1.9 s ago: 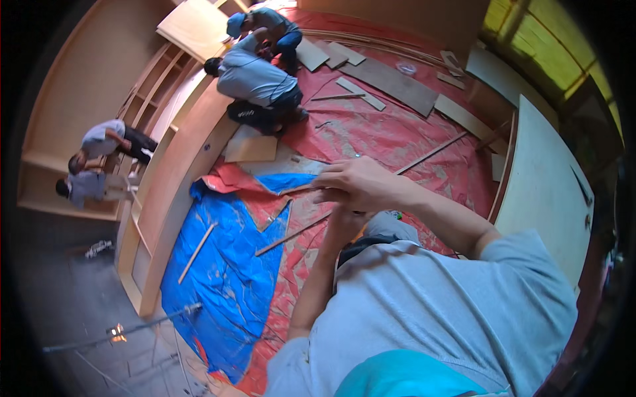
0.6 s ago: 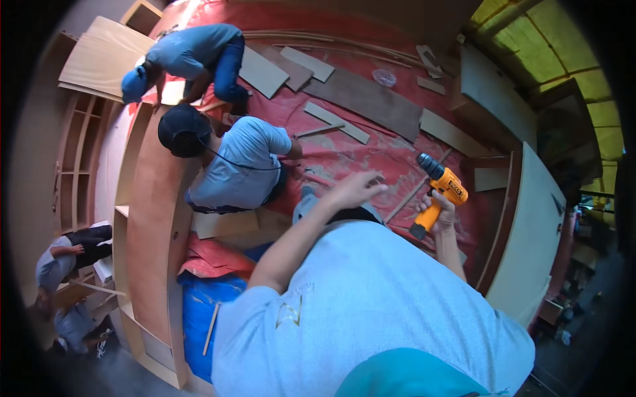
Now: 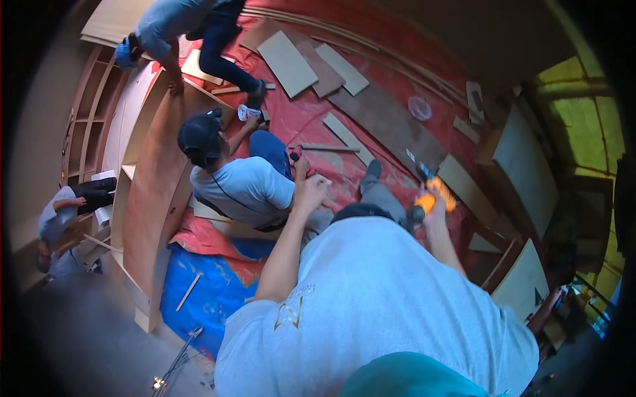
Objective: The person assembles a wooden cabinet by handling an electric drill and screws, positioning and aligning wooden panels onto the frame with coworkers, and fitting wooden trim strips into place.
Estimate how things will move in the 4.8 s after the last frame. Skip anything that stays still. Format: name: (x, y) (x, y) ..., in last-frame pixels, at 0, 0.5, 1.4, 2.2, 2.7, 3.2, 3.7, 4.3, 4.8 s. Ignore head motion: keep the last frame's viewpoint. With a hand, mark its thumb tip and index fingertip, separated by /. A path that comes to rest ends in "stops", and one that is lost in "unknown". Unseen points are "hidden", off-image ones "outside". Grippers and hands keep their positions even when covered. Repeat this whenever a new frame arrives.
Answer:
orange cordless drill: (434, 192) (445, 110) (347, 64) (328, 73) (323, 53) (345, 35) (322, 31) (333, 109) (308, 168)
white plastic bag of screws: (247, 113) (247, 113) (247, 113) (252, 107) (305, 71) (325, 48) (336, 82) (350, 130) (364, 203)
left hand: (328, 183)/(323, 181) (327, 180)/(325, 180) (276, 108)/(278, 111) (252, 108)/(249, 109) (312, 75)/(311, 75) (330, 58)/(334, 54) (330, 57)/(326, 54) (344, 118)/(342, 124) (362, 199)/(353, 198)
right hand: (431, 185)/(426, 185) (437, 105)/(434, 105) (340, 70)/(342, 72) (322, 78)/(323, 80) (314, 62)/(323, 60) (344, 45)/(349, 46) (332, 39)/(325, 35) (359, 105)/(343, 113) (327, 165)/(316, 172)

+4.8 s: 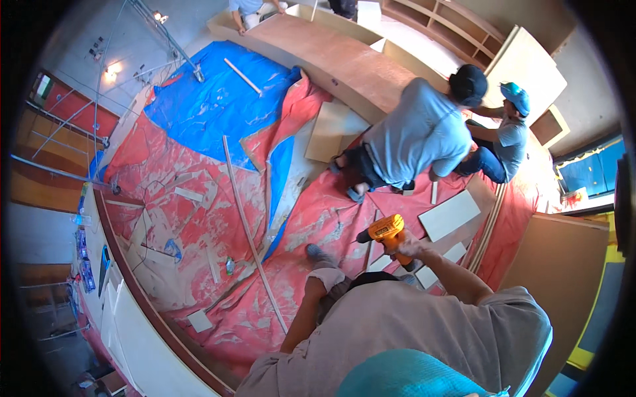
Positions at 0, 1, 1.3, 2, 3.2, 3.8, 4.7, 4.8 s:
orange cordless drill: (387, 232) (252, 76) (256, 55) (275, 51) (270, 18) (278, 23) outside outside
white plastic bag of screws: (326, 279) (190, 178) (191, 138) (229, 44) (275, 35) stops
left hand: (331, 278)/(332, 268) (189, 180)/(191, 181) (191, 135)/(191, 137) (232, 42)/(233, 45) (272, 36)/(272, 38) (286, 30)/(286, 31) outside outside
right hand: (388, 251)/(381, 239) (246, 87)/(247, 85) (248, 65)/(251, 62) (262, 53)/(268, 54) (259, 18)/(264, 21) (266, 23)/(270, 26) outside outside

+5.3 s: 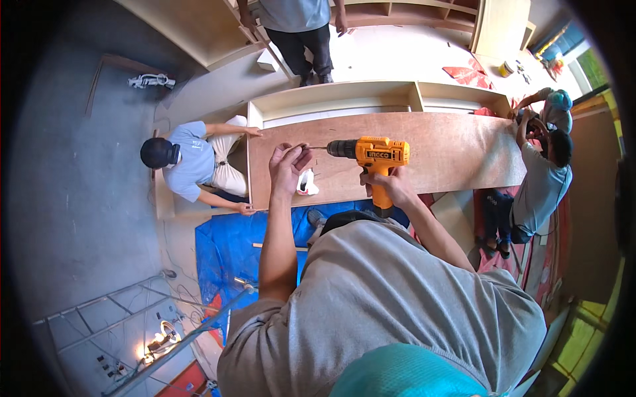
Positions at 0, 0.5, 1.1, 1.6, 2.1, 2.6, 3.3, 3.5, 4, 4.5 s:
small black screw: (304, 148) (310, 155) (307, 170) (308, 160) (310, 151) (306, 143) (300, 131) (303, 123) (316, 111) (321, 122)
left hand: (297, 149)/(292, 147) (306, 157)/(302, 157) (311, 168)/(308, 166) (319, 174)/(315, 171) (307, 152)/(300, 144) (313, 129)/(318, 129) (295, 213)/(298, 213) (300, 194)/(301, 195) (270, 139)/(271, 143) (292, 256)/(294, 258)
right hand: (370, 178)/(366, 168) (377, 176)/(372, 162) (381, 173)/(373, 159) (387, 176)/(381, 164) (371, 178)/(369, 173) (375, 171)/(366, 168) (372, 171)/(362, 169) (372, 169)/(362, 166) (376, 171)/(367, 166) (383, 172)/(375, 168)

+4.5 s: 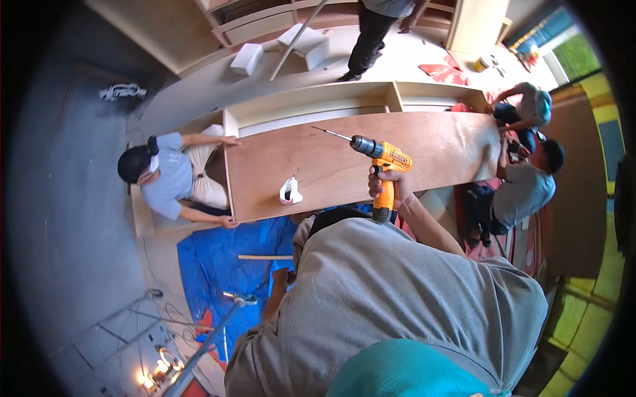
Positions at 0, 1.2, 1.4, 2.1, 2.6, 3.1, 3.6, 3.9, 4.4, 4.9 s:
orange cordless drill: (391, 160) (384, 160) (384, 159) (383, 159) (375, 154) (301, 164) (259, 167) (270, 123) (292, 89) (303, 91)
small black screw: (317, 128) (313, 135) (314, 136) (308, 140) (292, 155) (222, 235) (228, 238) (234, 179) (254, 134) (266, 110)
left hand: (284, 267)/(286, 268) (374, 396)/(408, 330) outside/(409, 350) outside (178, 283)/(227, 240) (218, 262)/(201, 231) (221, 252)/(217, 243) (229, 188)/(229, 185) (251, 112)/(253, 113) (268, 110)/(271, 112)
right hand: (384, 177)/(375, 173) (382, 177)/(372, 173) (381, 177)/(372, 173) (378, 176)/(370, 173) (375, 178)/(364, 176) (317, 194)/(303, 196) (280, 185)/(276, 189) (283, 136)/(277, 141) (292, 97)/(290, 101) (300, 100)/(301, 103)

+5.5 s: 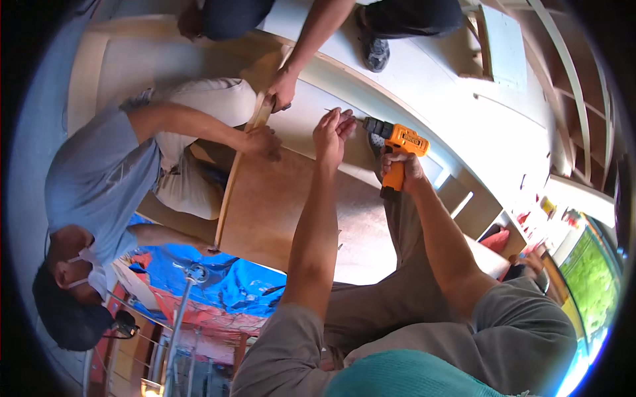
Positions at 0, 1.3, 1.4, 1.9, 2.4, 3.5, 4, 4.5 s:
orange cordless drill: (404, 142) (371, 128) (372, 128) (372, 129) (372, 128) (371, 125) (371, 126) (370, 133)
small black screw: (330, 111) (342, 88) (343, 87) (340, 89) (340, 89) (341, 85) (341, 83) (330, 98)
thin wooden trim strip: (264, 107) (264, 107) (264, 107) (275, 120) (270, 122) (265, 127) (260, 128) (255, 127)
left hand: (336, 112)/(340, 109) (280, 108)/(276, 106) (277, 115)/(273, 113) (265, 133)/(258, 126) (261, 126)/(253, 108) (289, 65)/(276, 56) (286, 65)/(270, 48) (285, 59)/(271, 43)
right hand: (390, 155)/(385, 150) (360, 137)/(356, 130) (361, 137)/(356, 127) (359, 138)/(355, 128) (359, 138)/(356, 128) (358, 135)/(354, 126) (358, 136)/(355, 125) (355, 143)/(352, 134)

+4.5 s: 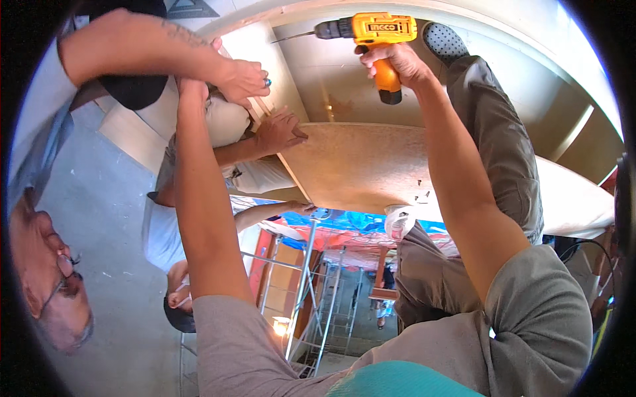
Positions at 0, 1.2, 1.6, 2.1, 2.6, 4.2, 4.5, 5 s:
orange cordless drill: (381, 30) (348, 101) stops
small black screw: (277, 41) (326, 58) stops
long plywood panel: (393, 169) (370, 209) (358, 208) (344, 195) (348, 188) (339, 185) (336, 190) (379, 187)
thin wooden trim strip: (258, 107) (297, 142) (297, 142) (297, 142) (297, 142) (304, 144) (304, 138) (299, 124)
left hand: (212, 44)/(194, 41) (308, 163)/(295, 162) (310, 165)/(292, 165) (311, 167)/(293, 168) (305, 165)/(296, 168) (295, 160)/(297, 156) (301, 158)/(299, 153) (299, 154)/(298, 149)
right hand: (366, 59)/(358, 45) (351, 122)/(356, 110) (337, 99)/(344, 99) (321, 96)/(327, 90) (326, 96)/(335, 90) (299, 132)/(312, 128) (295, 134)/(309, 130) (356, 100)/(376, 99)

